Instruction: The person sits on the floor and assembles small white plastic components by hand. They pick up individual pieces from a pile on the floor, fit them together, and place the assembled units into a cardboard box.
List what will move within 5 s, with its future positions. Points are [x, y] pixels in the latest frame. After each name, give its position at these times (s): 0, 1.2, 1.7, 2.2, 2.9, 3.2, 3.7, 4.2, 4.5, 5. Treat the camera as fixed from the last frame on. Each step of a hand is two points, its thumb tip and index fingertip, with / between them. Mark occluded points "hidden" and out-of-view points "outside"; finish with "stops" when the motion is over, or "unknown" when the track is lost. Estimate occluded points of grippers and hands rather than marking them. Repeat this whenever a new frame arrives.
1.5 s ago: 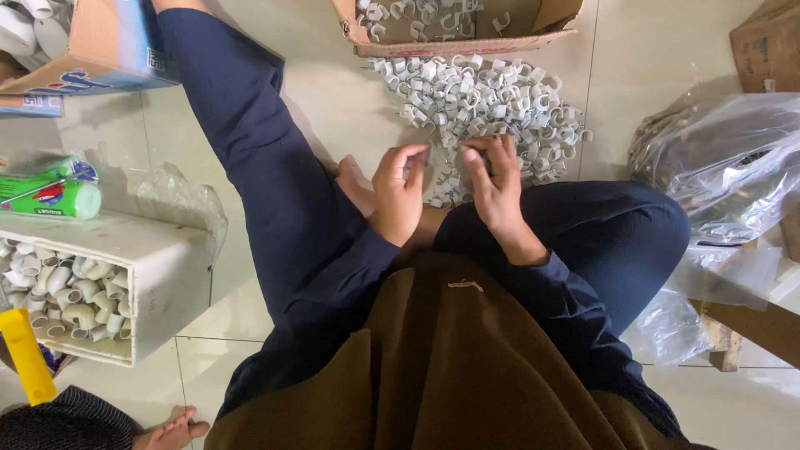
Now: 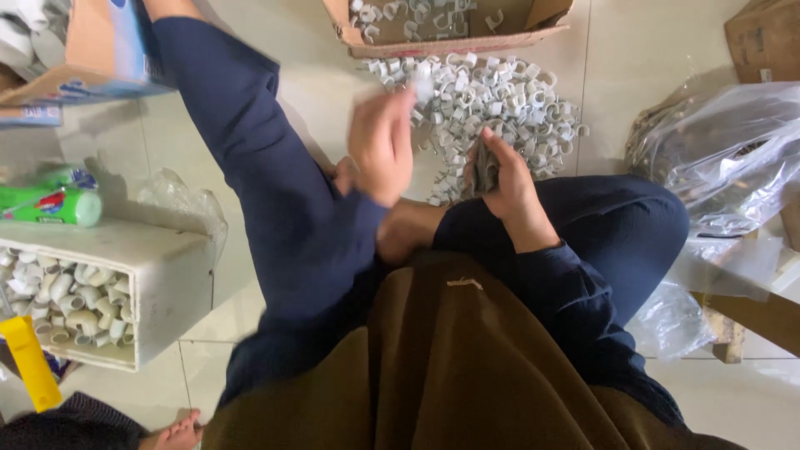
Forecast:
grey cloth rag: [484, 169] [469, 168] [471, 159] [469, 156] [475, 155] [465, 162] [460, 174] [470, 176] [534, 129] [484, 138]
pile of white plastic clips: [485, 110] [485, 110] [485, 110] [485, 110] [485, 110] [485, 110] [485, 110] [485, 110] [485, 110] [460, 114]
small white plastic clip: hidden [453, 152] [450, 152] [443, 149] [449, 150] [448, 157] [435, 160] hidden hidden hidden
left hand: [406, 103]/[410, 93] [451, 163]/[451, 154] [446, 152]/[441, 146] [433, 149]/[435, 146] [437, 158]/[442, 149] [436, 159]/[442, 153] [430, 154]/[430, 147] unknown
right hand: [487, 127]/[471, 155] [466, 142]/[455, 145] [448, 153]/[452, 146] [451, 151]/[465, 150] [455, 146]/[462, 139] [442, 160]/[452, 150] [439, 167]/[441, 169] [456, 157]/[467, 153] [518, 132]/[534, 110] [476, 149]/[480, 114]

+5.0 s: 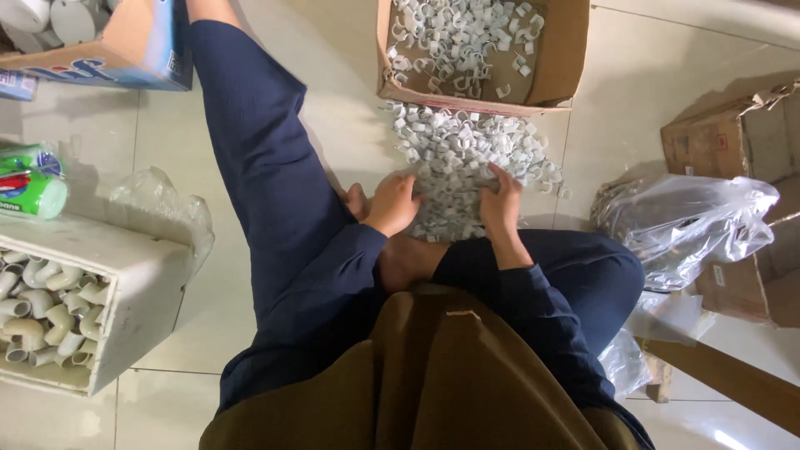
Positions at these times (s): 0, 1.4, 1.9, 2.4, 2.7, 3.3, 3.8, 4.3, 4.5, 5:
grey cloth rag: [490, 184] [484, 191] [469, 188] [470, 187] [464, 195] [472, 184] [468, 188] [477, 186] [475, 183] [497, 152]
open brown cardboard box of clips: [481, 50] [481, 50] [481, 50] [481, 50] [481, 50] [481, 50] [481, 50] [481, 50] [496, 19] [534, 24]
small white plastic clip: hidden [464, 179] [464, 178] [451, 175] [446, 182] [453, 176] [456, 180] hidden hidden hidden
left hand: [420, 197]/[412, 183] [462, 184]/[459, 177] [470, 185]/[468, 179] [449, 178]/[444, 172] [446, 176]/[441, 178] [450, 179]/[450, 175] [460, 177]/[460, 171] [436, 42]/[415, 11] [397, 50]/[391, 4] [434, 12]/[435, 27]
right hand: [483, 192]/[487, 162] [489, 171]/[475, 160] [474, 175]/[456, 167] [451, 187]/[454, 175] [451, 193]/[451, 181] [462, 179]/[462, 167] [455, 182]/[449, 182] [472, 159]/[473, 177] [472, 155]/[470, 169] [520, 122]/[489, 136]

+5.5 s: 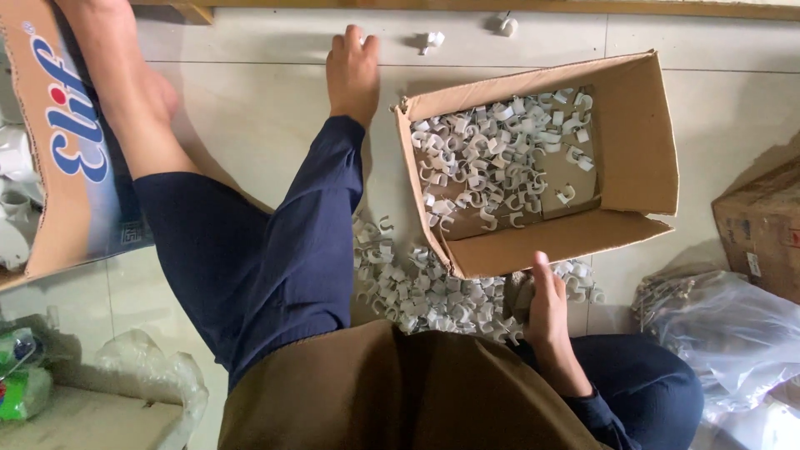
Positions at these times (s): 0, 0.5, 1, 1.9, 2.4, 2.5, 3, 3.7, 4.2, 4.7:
open brown cardboard box of clips: [535, 162] [528, 162] [509, 173] [515, 172] [492, 116] [498, 108] [492, 169] stops
pile of white plastic clips: [438, 294] [438, 294] [438, 294] [438, 294] [438, 294] [438, 294] [468, 284] [464, 269] [443, 282] [450, 275]
left hand: [353, 65]/[366, 56] [444, 120]/[448, 99] [415, 44]/[427, 46] [538, 42]/[536, 61] [476, 319]/[467, 313] [453, 341]/[449, 334] [378, 239]/[347, 233] [398, 191]/[387, 181] [378, 360]/[352, 337] [381, 339]/[367, 318]
right hand: [543, 256]/[528, 289] [478, 257]/[467, 279] [434, 291]/[432, 301] [454, 275]/[456, 295] [449, 207]/[457, 208] [454, 185]/[457, 174] [597, 261]/[614, 241] [595, 264]/[599, 253] [504, 267]/[509, 258] [557, 202]/[559, 189]

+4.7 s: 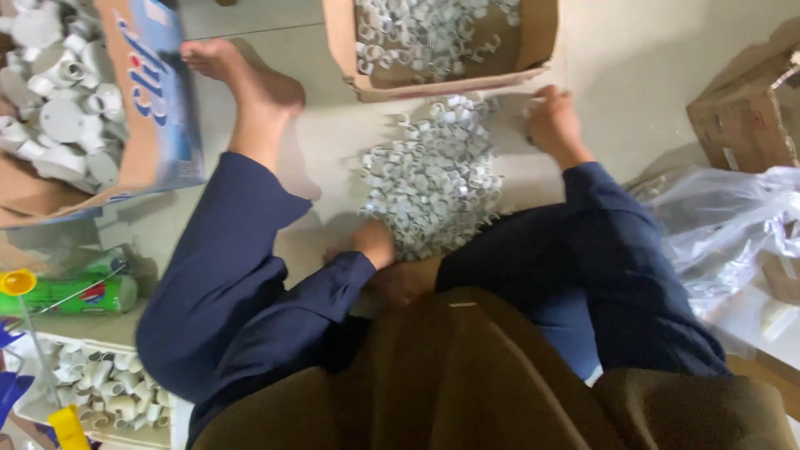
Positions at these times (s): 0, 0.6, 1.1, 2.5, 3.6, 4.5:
grey cloth rag: hidden hidden hidden [447, 198] [445, 195] [429, 198]
left hand: [388, 250]/[377, 235] [387, 248]/[366, 238] [368, 205]/[359, 200] [406, 179]/[407, 183] [412, 191]/[413, 186] [407, 188]/[407, 186]
right hand: [539, 115]/[540, 104] [493, 165]/[487, 163] [447, 167]/[457, 153] [447, 183]/[441, 161] [422, 191]/[430, 187] [424, 187]/[418, 179]

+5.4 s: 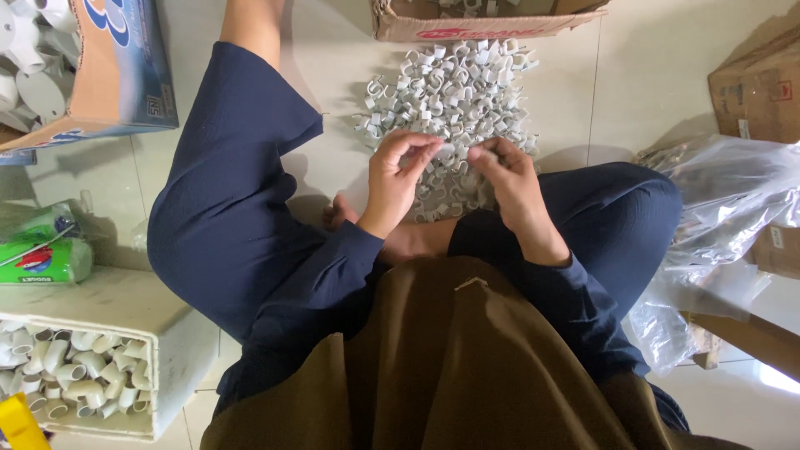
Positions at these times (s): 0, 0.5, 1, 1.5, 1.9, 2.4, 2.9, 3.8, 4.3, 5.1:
grey cloth rag: [485, 169] [543, 96] [489, 195] [486, 189] [481, 163] [478, 168] [470, 176] [475, 163] [466, 175] [472, 177]
small white plastic clip: hidden hidden hidden [433, 159] [436, 154] [447, 151] [457, 163] [442, 155] [438, 157] [443, 151]
left hand: [442, 148]/[443, 143] [414, 147]/[408, 146] [412, 173]/[410, 170] [443, 168]/[433, 166] [440, 149]/[440, 151] [442, 152]/[448, 156] [451, 163]/[447, 158] [434, 149]/[433, 148] [428, 145]/[427, 144] [437, 154]/[435, 151]
right hand: [469, 152]/[468, 158] [558, 49]/[558, 36] [495, 157]/[483, 157] [493, 152]/[485, 151] [478, 155]/[477, 139] [486, 139]/[471, 143] [451, 164]/[466, 157] [469, 154]/[465, 146] [442, 164]/[446, 161] [474, 144]/[470, 138]

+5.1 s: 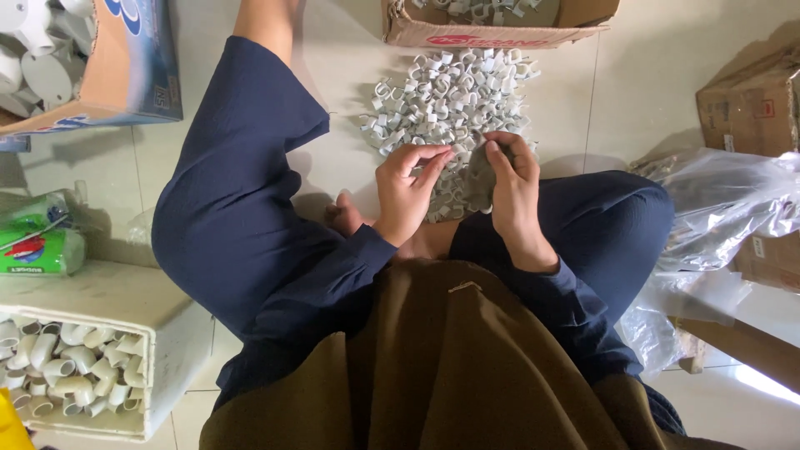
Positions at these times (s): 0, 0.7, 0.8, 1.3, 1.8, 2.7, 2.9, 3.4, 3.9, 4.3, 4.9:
grey cloth rag: [481, 177] [494, 203] [498, 189] [495, 170] [492, 169] [477, 165] [474, 164] [482, 157] [474, 189] [480, 198] [557, 109]
left hand: [450, 153]/[448, 150] [458, 159]/[460, 151] [451, 153]/[454, 144] [396, 163]/[395, 164] [456, 175]/[452, 170] [455, 160]/[451, 151] [446, 162]/[450, 156] [448, 161]/[451, 156] [446, 163]/[455, 162] [449, 157]/[446, 152] [387, 144]/[382, 149]
right hand: [485, 146]/[481, 140] [474, 163]/[472, 179] [479, 149]/[476, 158] [519, 134]/[504, 134] [496, 153]/[489, 148] [463, 164]/[471, 151] [459, 161]/[467, 155] [478, 147]/[472, 138] [458, 164]/[462, 158] [477, 155]/[466, 181] [577, 63]/[563, 61]

